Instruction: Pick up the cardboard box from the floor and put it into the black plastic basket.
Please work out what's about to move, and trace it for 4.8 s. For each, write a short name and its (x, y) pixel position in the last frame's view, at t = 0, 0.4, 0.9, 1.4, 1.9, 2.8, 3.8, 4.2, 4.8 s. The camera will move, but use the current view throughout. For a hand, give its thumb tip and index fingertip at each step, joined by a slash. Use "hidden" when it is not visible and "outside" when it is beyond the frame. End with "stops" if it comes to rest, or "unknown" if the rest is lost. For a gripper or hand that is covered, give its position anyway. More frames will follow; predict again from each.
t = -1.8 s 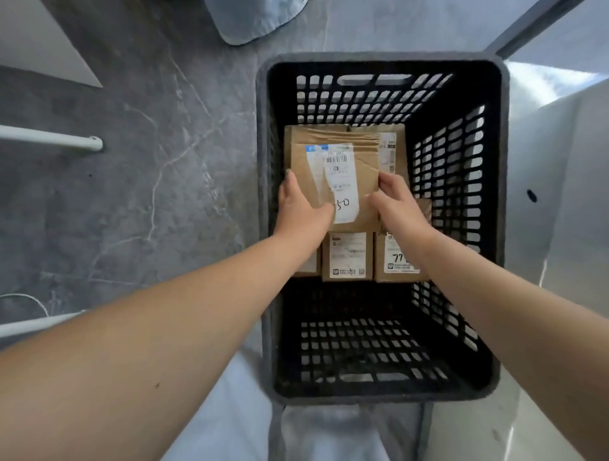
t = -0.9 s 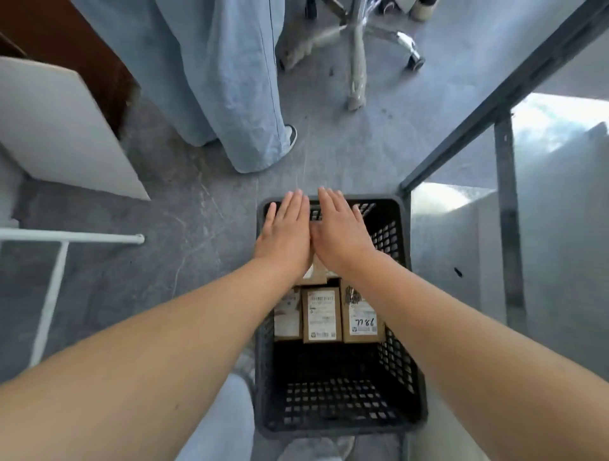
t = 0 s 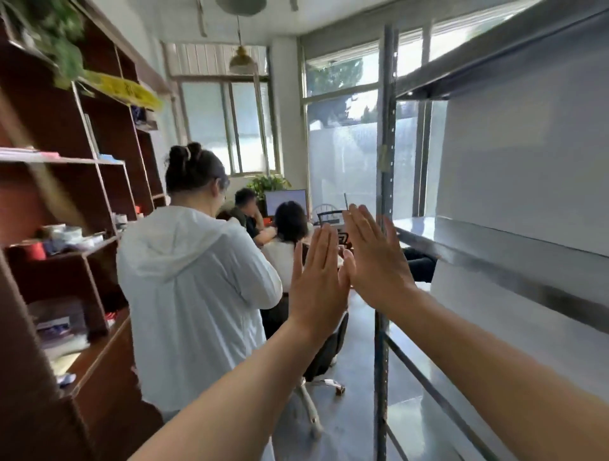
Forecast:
left hand: (343, 267)/(333, 233) (352, 270)/(348, 229) unknown
right hand: (344, 247)/(348, 207) (375, 286)/(392, 238) unknown

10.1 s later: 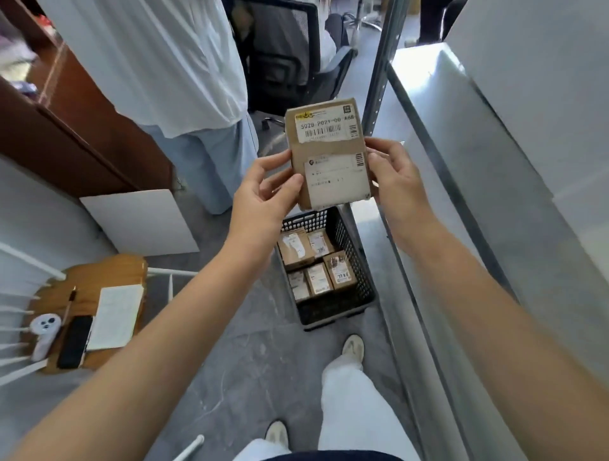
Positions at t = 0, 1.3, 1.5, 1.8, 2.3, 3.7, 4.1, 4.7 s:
small cardboard box with two white labels and yellow mark: (328, 155) (328, 286) (327, 292) (324, 301) (318, 306) (304, 301) (316, 276) hidden
left hand: (299, 177)/(292, 157) (324, 287)/(325, 275) (324, 292)/(324, 282) (320, 301)/(318, 293) (313, 308)/(309, 301) (317, 294)/(318, 294) (317, 234)/(314, 236) outside
right hand: (371, 152)/(360, 141) (335, 290)/(342, 290) (331, 289)/(339, 297) (323, 306)/(334, 307) (319, 314)/(332, 311) (314, 311)/(321, 309) (324, 241)/(325, 234) outside

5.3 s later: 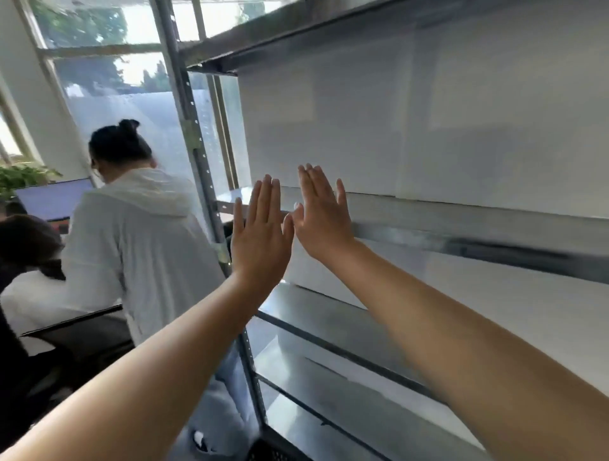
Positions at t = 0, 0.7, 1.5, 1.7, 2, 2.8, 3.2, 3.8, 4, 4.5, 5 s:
left hand: (288, 214)/(270, 183) outside unknown
right hand: (298, 199)/(304, 164) outside unknown

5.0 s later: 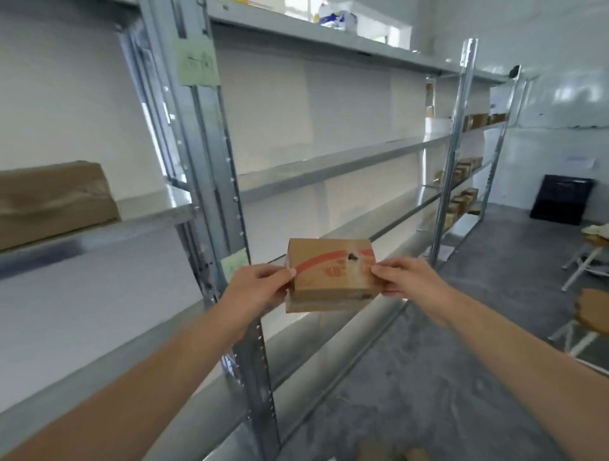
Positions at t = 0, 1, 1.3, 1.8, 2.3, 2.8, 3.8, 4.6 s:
taped cardboard box with red print: (332, 274) outside hidden hidden hidden hidden outside outside
right hand: (372, 270)/(373, 271) outside outside outside unknown

